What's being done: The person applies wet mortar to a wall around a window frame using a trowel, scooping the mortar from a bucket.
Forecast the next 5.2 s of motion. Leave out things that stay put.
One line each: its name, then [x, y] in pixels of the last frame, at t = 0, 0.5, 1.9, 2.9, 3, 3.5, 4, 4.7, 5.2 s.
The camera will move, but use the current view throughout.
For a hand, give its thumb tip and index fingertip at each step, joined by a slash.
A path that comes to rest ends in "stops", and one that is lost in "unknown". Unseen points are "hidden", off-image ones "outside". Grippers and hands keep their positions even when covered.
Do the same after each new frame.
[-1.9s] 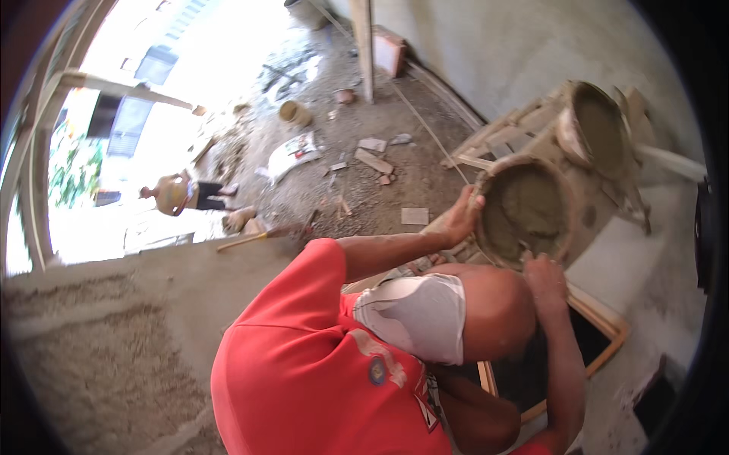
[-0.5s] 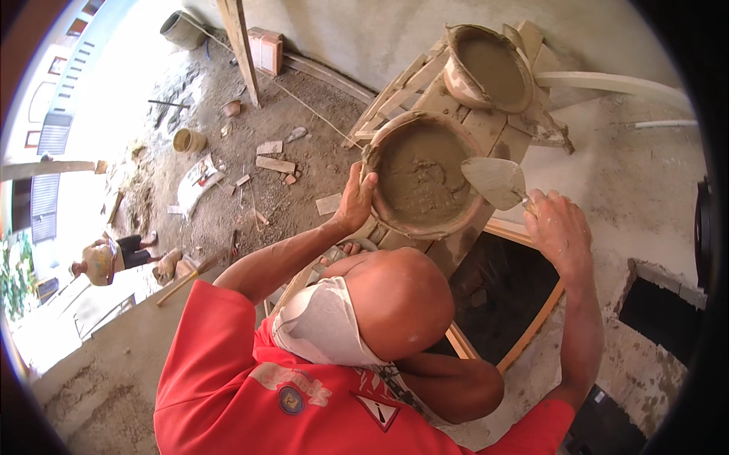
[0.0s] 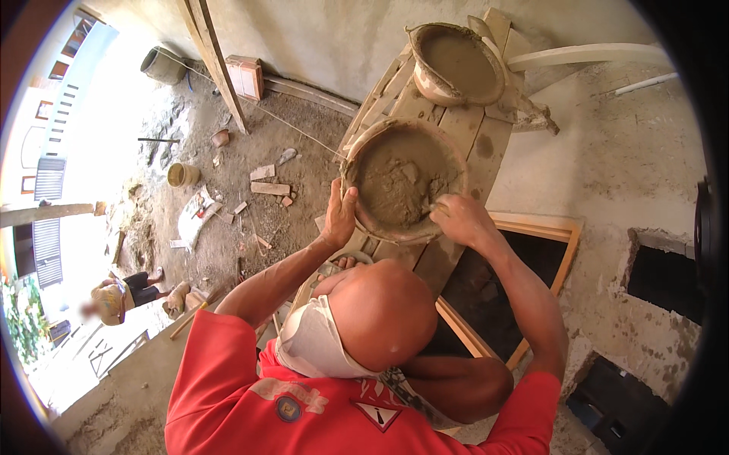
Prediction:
metal trowel with wooden handle: [419, 202] [423, 209] [526, 238] [421, 195] [426, 195] [580, 220] [633, 282] [581, 237] [586, 266]
pinkish mortar bucket: [404, 180] [401, 182] [390, 181] [396, 182] [387, 182] [381, 178] [383, 179] [391, 181] [380, 177]
left hand: [353, 187]/[347, 176] [347, 191]/[335, 179] [336, 193]/[317, 180] [338, 193]/[322, 182] [333, 190]/[323, 184] [323, 186]/[309, 177] [326, 186]/[313, 174] [338, 187]/[320, 178] [324, 185]/[313, 176]
right hand: [436, 212]/[442, 207] [441, 233]/[454, 221] [543, 284]/[552, 267] [442, 230]/[449, 214] [450, 233]/[457, 218] [578, 277]/[584, 256] [617, 312]/[620, 310] [567, 255]/[573, 255] [572, 292]/[581, 293]

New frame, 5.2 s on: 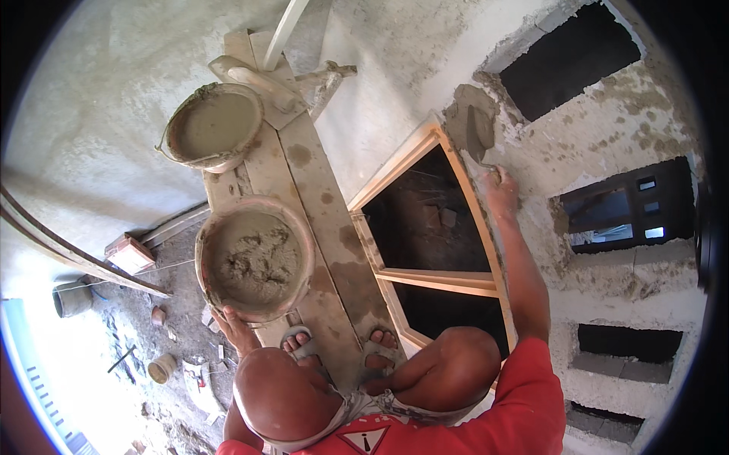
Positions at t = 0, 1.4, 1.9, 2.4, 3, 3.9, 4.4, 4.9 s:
metal trowel with wooden handle: [476, 141] [318, 226] [280, 261] [283, 259] [479, 169] [292, 212] [293, 247] [301, 243]
pinkish mortar bucket: [255, 259] [260, 258] [262, 255] [259, 260] [253, 257] [260, 258] [270, 249] [256, 253]
left hand: [223, 308]/[216, 305] [233, 302]/[226, 294] [246, 300]/[233, 293] [234, 311]/[220, 305] [224, 305]/[211, 295] [245, 301]/[232, 292] [254, 289]/[235, 278] [225, 297]/[217, 286]
right hand: [486, 173]/[496, 165] [372, 235]/[366, 221] [311, 261]/[307, 246] [326, 265]/[323, 247] [512, 202]/[511, 194] [341, 207]/[337, 201] [332, 249]/[323, 234] [348, 257]/[344, 237]

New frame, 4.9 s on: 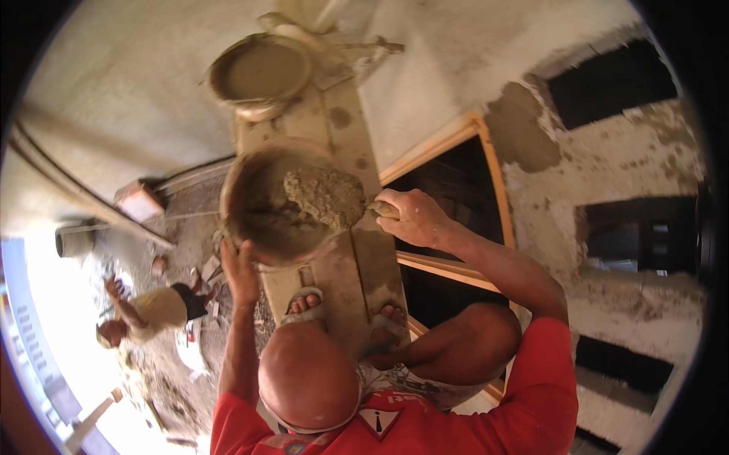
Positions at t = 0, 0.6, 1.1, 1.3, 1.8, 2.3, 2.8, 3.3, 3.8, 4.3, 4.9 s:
metal trowel with wooden handle: [338, 200] [556, 211] [471, 207] [376, 194] [326, 208] [331, 206] [476, 219] [657, 193] [362, 181] [331, 221] [342, 204]
pinkish mortar bucket: [285, 205] [287, 201] [294, 199] [293, 204] [313, 203] [300, 200] [279, 200] [288, 200] [307, 199] [310, 199] [291, 199]
left hand: [244, 244]/[236, 232] [243, 240]/[239, 229] [258, 239]/[244, 229] [261, 244]/[252, 235] [286, 241]/[269, 230] [259, 240]/[244, 225] [234, 238]/[229, 224] [243, 236]/[236, 224] [274, 237]/[256, 227] [278, 234]/[259, 221] [247, 238]/[234, 226]
right hand: [383, 222]/[382, 203] [555, 230]/[554, 223] [496, 241]/[495, 224] [426, 208]/[424, 197] [355, 218]/[346, 203] [372, 220]/[367, 204] [524, 264]/[532, 236] [656, 231]/[654, 223] [417, 199]/[410, 186] [357, 228]/[349, 213] [393, 226]/[390, 208]

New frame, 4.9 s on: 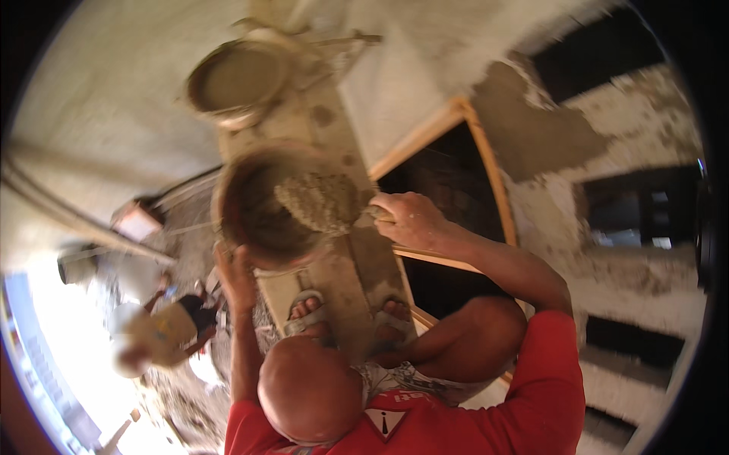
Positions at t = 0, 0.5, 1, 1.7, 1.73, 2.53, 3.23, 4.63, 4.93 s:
metal trowel with wooden handle: [330, 205] [488, 222] [573, 230] [524, 209] [525, 212] [477, 219] [483, 190] [485, 234] [535, 224]
pinkish mortar bucket: [279, 205] [268, 206] [272, 207] [271, 207] [272, 206] [273, 206] [269, 207] stops
left hand: [239, 249]/[226, 238] [227, 247]/[222, 233] [228, 248]/[223, 235] [228, 247]/[225, 233] [228, 247]/[225, 233] [229, 248]/[224, 236] [226, 249]/[219, 237] [220, 247]/[215, 236] [229, 248]/[221, 236]
right hand: [385, 221]/[380, 203] [517, 258]/[516, 245] [566, 254]/[570, 243] [526, 245]/[534, 237] [528, 247]/[536, 240] [512, 256]/[514, 234] [487, 223]/[485, 221] [515, 260]/[513, 252] [542, 238]/[543, 225]

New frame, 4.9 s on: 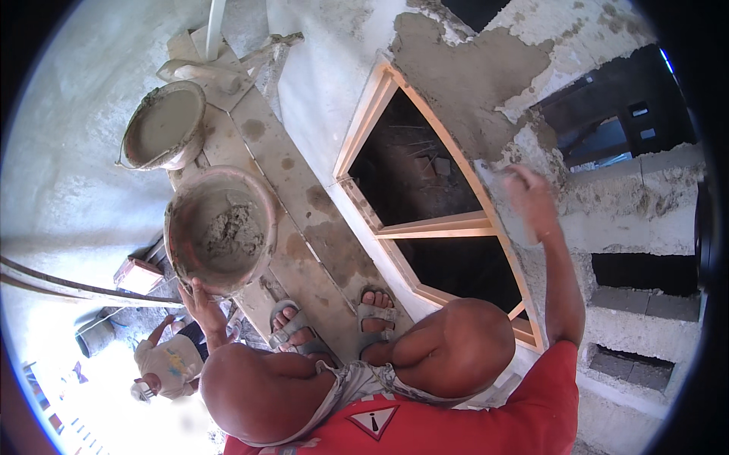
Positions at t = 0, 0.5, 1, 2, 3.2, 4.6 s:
metal trowel with wooden handle: [497, 171] [280, 173] [261, 214] [538, 88] [272, 208] [597, 87]
pinkish mortar bucket: [221, 231] [240, 225] [242, 221] [220, 227] [243, 214] [237, 220]
left hand: [196, 278]/[190, 268] [222, 268]/[212, 262] [230, 267]/[214, 260] [190, 274]/[186, 262] [227, 248]/[213, 240] [203, 266]/[199, 255]
right hand: [507, 184]/[507, 170] [324, 170]/[322, 161] [293, 223]/[289, 208] [589, 135]/[572, 122] [298, 204]/[291, 199] [627, 130]/[622, 122]

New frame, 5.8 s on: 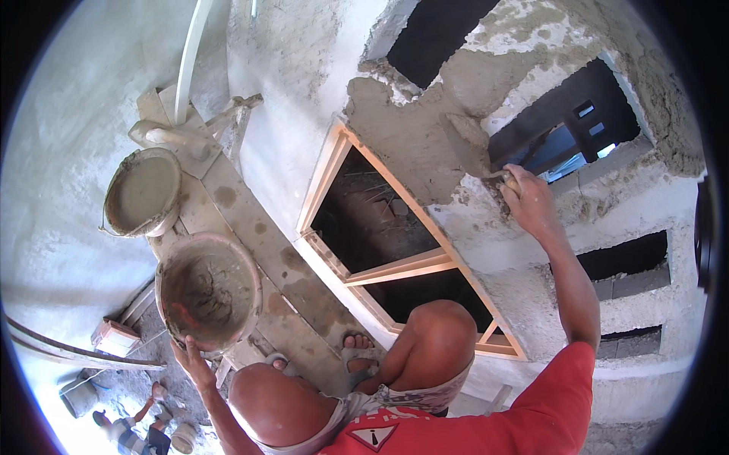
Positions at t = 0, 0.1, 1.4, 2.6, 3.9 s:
metal trowel with wooden handle: [472, 152] [479, 167] [480, 115] [591, 64] [255, 284]
pinkish mortar bucket: [208, 293] [207, 293] [207, 294] [214, 288] [223, 284]
left hand: [187, 337]/[178, 326] [186, 338]/[176, 326] [186, 337]/[179, 326] [191, 334]/[180, 324] [205, 307]/[188, 297]
right hand: [505, 190]/[507, 169] [512, 204]/[512, 178] [514, 147]/[515, 138] [594, 112]/[584, 103] [285, 285]/[275, 272]

